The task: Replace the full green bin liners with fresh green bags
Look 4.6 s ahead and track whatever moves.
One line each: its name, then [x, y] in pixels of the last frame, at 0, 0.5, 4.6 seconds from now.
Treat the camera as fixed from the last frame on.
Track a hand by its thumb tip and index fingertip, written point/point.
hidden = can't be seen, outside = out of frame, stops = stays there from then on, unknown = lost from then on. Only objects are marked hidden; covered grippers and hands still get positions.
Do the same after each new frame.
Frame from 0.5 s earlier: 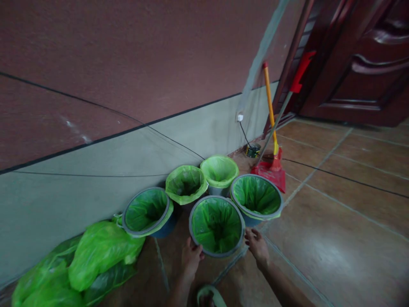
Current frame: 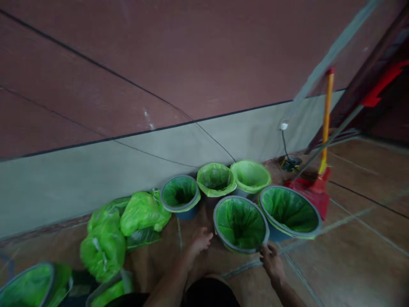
left hand: [213, 232]/[208, 227] [85, 302]/[88, 298] unknown

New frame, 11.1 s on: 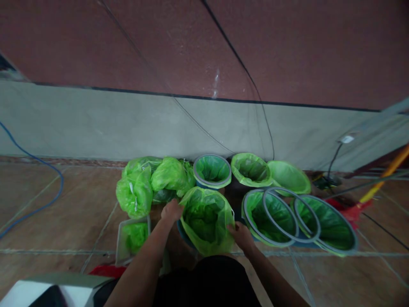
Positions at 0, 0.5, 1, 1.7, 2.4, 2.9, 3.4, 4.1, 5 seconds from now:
full green drawstring bag: [206, 221] [207, 218] [205, 219] [202, 220] [188, 223] [185, 232] [188, 231] [192, 228] [202, 223]
left hand: [181, 204]/[177, 205] [180, 212]/[180, 212] [180, 200]/[181, 203] [172, 202]/[173, 206] [188, 185]/[191, 188] [190, 187]/[198, 194] [202, 201]/[207, 204] [208, 203]/[208, 211] [212, 202]/[212, 206]
right hand: [229, 222]/[231, 228] [227, 208]/[228, 211] unknown

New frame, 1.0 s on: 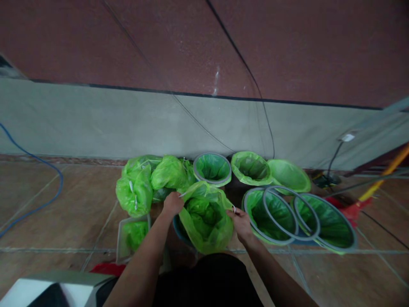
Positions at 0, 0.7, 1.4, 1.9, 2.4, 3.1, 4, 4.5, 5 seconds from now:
full green drawstring bag: [205, 217] [202, 219] [189, 222] [185, 231] [189, 230] [192, 227] [202, 222] [208, 221] [209, 218]
left hand: [180, 198]/[181, 202] [172, 201]/[173, 204] [188, 183]/[191, 187] [190, 186]/[198, 193] [202, 200]/[208, 203] [208, 202]/[209, 210] [212, 201]/[213, 205] [210, 201]/[217, 200] [212, 191]/[214, 192]

